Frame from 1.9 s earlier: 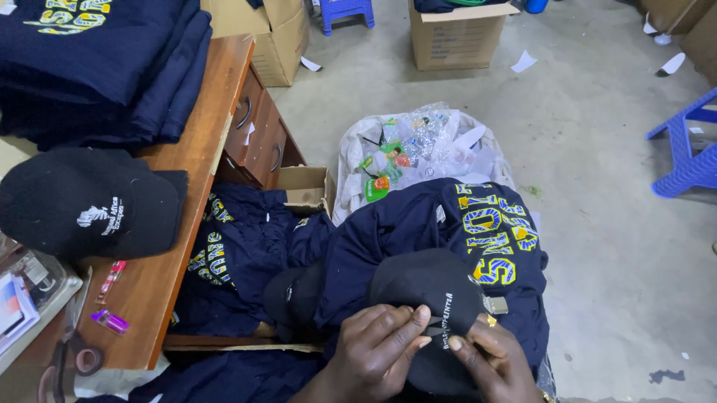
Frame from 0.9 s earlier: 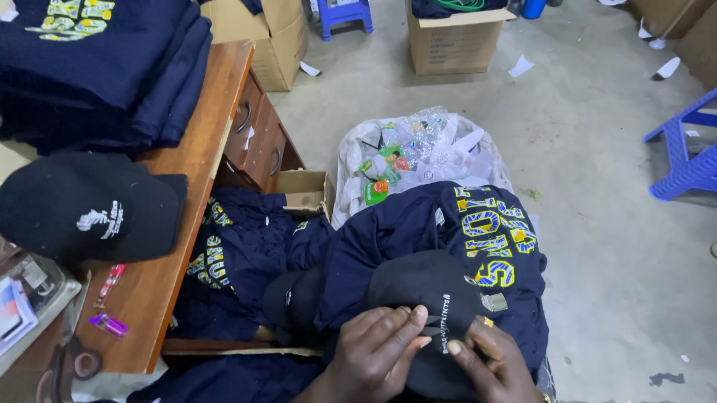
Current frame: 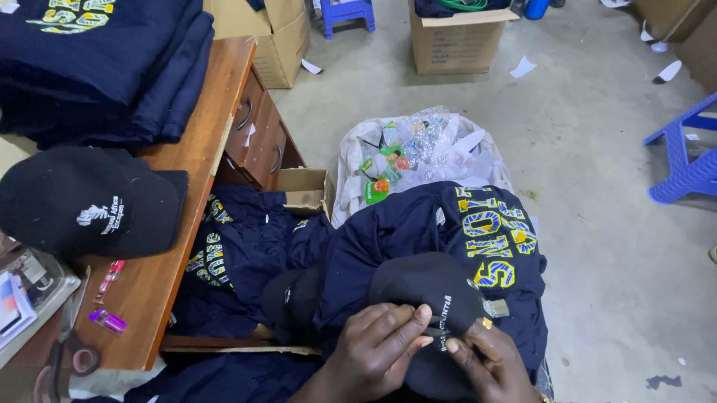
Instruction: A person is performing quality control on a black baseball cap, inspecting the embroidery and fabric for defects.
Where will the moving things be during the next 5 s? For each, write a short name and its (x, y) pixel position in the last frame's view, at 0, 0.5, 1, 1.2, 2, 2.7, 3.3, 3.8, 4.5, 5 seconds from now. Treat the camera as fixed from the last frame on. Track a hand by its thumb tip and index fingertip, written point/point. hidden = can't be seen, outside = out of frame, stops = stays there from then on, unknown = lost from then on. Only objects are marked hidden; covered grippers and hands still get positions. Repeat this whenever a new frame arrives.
right hand: (451, 342)/(449, 344) (448, 343)/(432, 320) (452, 343)/(439, 324) (450, 345)/(435, 323) (446, 348)/(428, 322) (449, 346)/(438, 330) (449, 349)/(455, 355) (448, 349)/(431, 323) (448, 347)/(438, 339) (446, 347)/(434, 324)

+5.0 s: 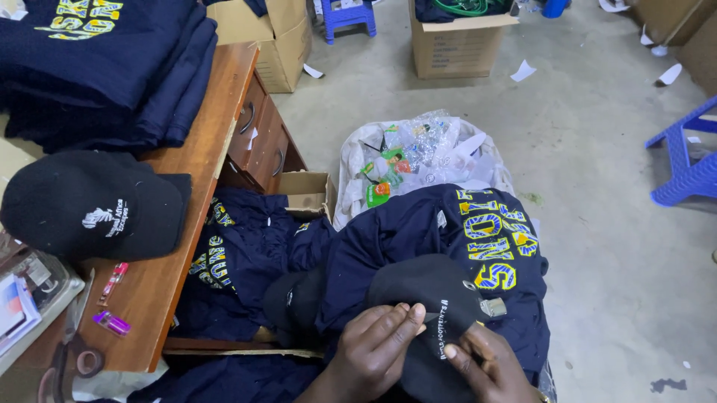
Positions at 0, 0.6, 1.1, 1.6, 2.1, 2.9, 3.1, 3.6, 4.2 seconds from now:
black embroidered baseball cap: (426, 313) (425, 315) (426, 317) (424, 317) (453, 285) (402, 294) (396, 245) (421, 219) (399, 225)
purple thread snips: (427, 319) (428, 320) (432, 321) (427, 321) (288, 313) (139, 304) stops
left hand: (418, 324)/(421, 309) (421, 326)/(421, 307) (421, 326)/(425, 311) (416, 330)/(421, 311) (246, 274)/(255, 268) (335, 237)/(299, 193) (455, 343)/(448, 280) (415, 288)/(370, 231) (429, 311)/(418, 257)
right hand: (448, 348)/(435, 326) (449, 352)/(441, 344) (444, 350)/(425, 325) (444, 346)/(431, 338) (483, 301)/(487, 254) (431, 287)/(423, 270) (447, 229)/(409, 264) (462, 176)/(429, 168) (438, 242)/(398, 240)

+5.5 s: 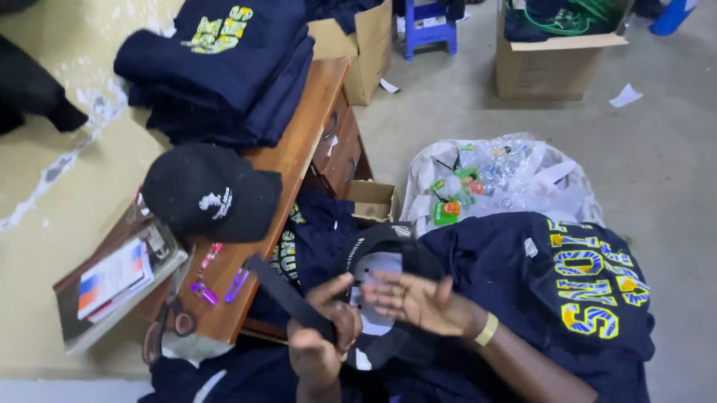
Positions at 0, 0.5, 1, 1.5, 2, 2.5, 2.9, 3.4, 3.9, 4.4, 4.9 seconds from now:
black embroidered baseball cap: (387, 293) (456, 261) (461, 268) (464, 274) (466, 273) (463, 270) (455, 265) (453, 276) (453, 273) (470, 268) (463, 268)
left hand: (303, 339)/(349, 276) (421, 311)/(448, 296) (463, 310)/(466, 308) (477, 318)/(462, 302) (476, 316)/(465, 298) (463, 315)/(462, 290) (486, 342)/(448, 267) (437, 372)/(423, 374) (422, 349)/(424, 341) (543, 382)/(501, 360) (469, 316)/(459, 322)
right hand: (449, 283)/(371, 277) (483, 245)/(462, 236) (502, 272)/(488, 254) (480, 281)/(484, 242) (471, 281)/(477, 244) (473, 289)/(460, 286) (466, 291)/(455, 290) (485, 307)/(471, 290) (473, 298)/(464, 291) (528, 263)/(524, 282) (493, 292)/(488, 278)

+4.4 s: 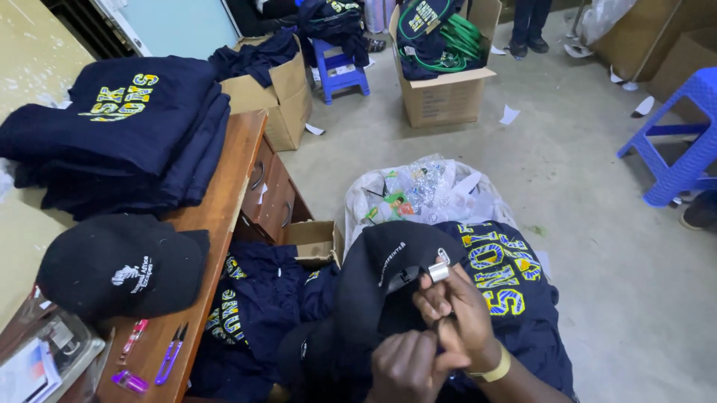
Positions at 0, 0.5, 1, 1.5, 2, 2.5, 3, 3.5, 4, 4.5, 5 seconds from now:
black embroidered baseball cap: (392, 280) (385, 280) (383, 283) (380, 285) (386, 280) (381, 282) (353, 307) (344, 330) (339, 322) (368, 285) (383, 275)
left hand: (463, 364)/(432, 357) (396, 323)/(390, 331) (393, 321)/(395, 328) (395, 324)/(395, 338) (398, 314)/(394, 311) (393, 321)/(382, 325) (385, 320)/(391, 324) (401, 354)/(405, 353) (407, 388)/(409, 378) (370, 323)/(370, 328) (368, 316)/(359, 328)
right hand: (440, 264)/(440, 281) (415, 296)/(409, 285) (412, 308)/(403, 268) (400, 314)/(392, 298) (401, 306)/(415, 311) (399, 316)/(400, 311) (389, 345)/(398, 344) (377, 369)/(354, 343) (377, 343)/(359, 332) (388, 319)/(373, 297) (388, 332)/(392, 305)

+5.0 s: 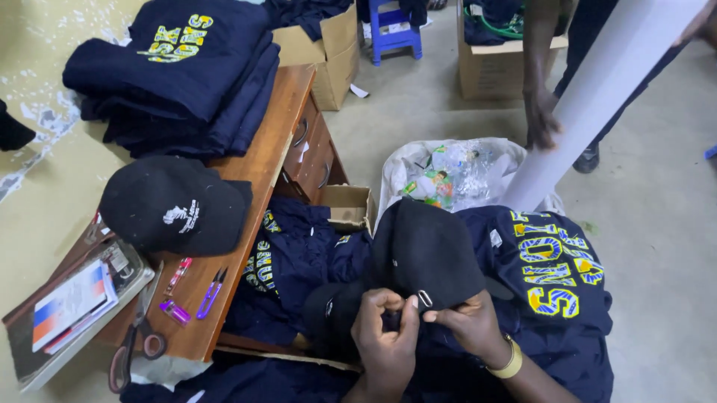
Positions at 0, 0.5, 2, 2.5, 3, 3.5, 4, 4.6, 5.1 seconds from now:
black embroidered baseball cap: (428, 257) (430, 262) (426, 267) (405, 265) (450, 350) (395, 301) (404, 280) (421, 338) (292, 277)
left hand: (409, 297)/(399, 309) (407, 312)/(418, 292) (406, 305)/(411, 288) (409, 303)/(393, 278) (376, 278)/(377, 227) (353, 355)/(365, 326) (345, 327)/(336, 294) (342, 340)/(299, 271) (241, 286)/(221, 267)
right hand: (423, 316)/(431, 289) (419, 319)/(424, 312) (454, 286)/(458, 309) (454, 295)/(431, 270) (489, 320)/(474, 334) (440, 233)/(429, 241) (493, 301)/(505, 274) (472, 337)/(455, 318) (431, 260)/(421, 225)

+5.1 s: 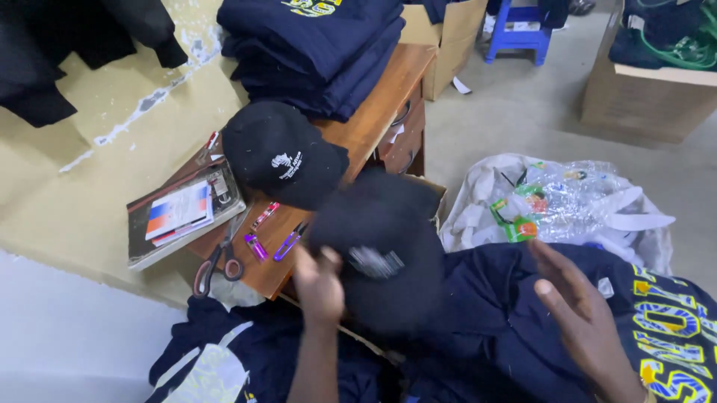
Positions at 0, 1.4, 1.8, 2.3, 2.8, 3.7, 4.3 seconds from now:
black embroidered baseball cap: (379, 252) (275, 125) stops
black embroidered baseball cap: hidden (379, 294) (386, 270) (511, 307) (510, 294) (490, 284) (548, 288)
left hand: (333, 245)/(317, 221) (395, 305)/(395, 281) (361, 258)/(352, 239) (482, 250)/(478, 218) (526, 368)/(540, 370) (502, 380)/(503, 382) (513, 352)/(533, 337)
right hand: (539, 284)/(534, 244) (503, 326)/(487, 317) (508, 329)/(494, 308) (543, 346)/(547, 369) (562, 293)/(508, 281) (560, 273)/(531, 275) (540, 305)/(553, 353)

